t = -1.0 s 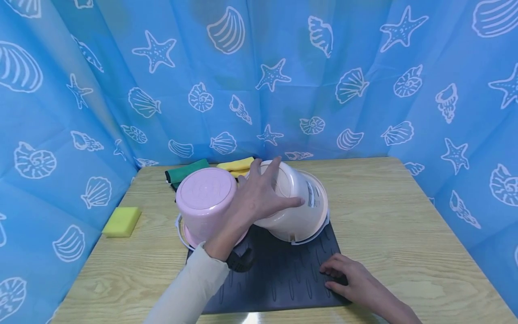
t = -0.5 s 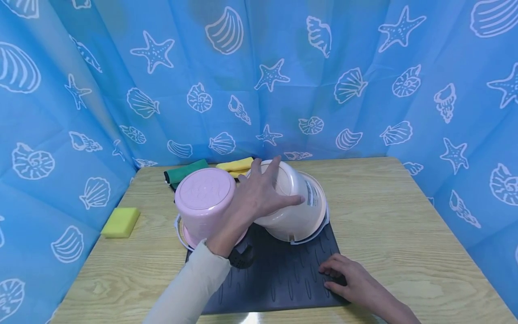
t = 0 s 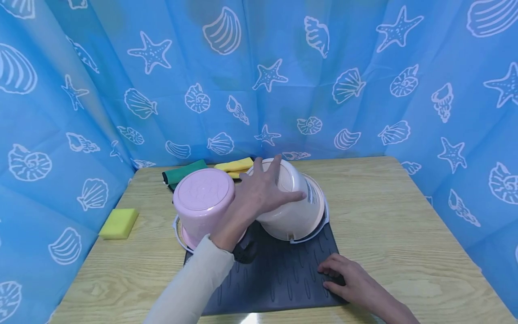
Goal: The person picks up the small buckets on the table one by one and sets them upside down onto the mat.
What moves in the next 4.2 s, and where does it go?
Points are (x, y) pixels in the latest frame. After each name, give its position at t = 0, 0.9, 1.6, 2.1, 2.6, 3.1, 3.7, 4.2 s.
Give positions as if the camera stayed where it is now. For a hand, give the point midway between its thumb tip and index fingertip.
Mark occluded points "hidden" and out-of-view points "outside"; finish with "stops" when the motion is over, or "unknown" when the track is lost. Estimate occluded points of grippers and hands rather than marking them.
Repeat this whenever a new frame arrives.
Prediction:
left hand: (292, 171) (299, 168) (303, 168) (307, 167) (310, 168) (313, 169) (317, 172) (320, 170)

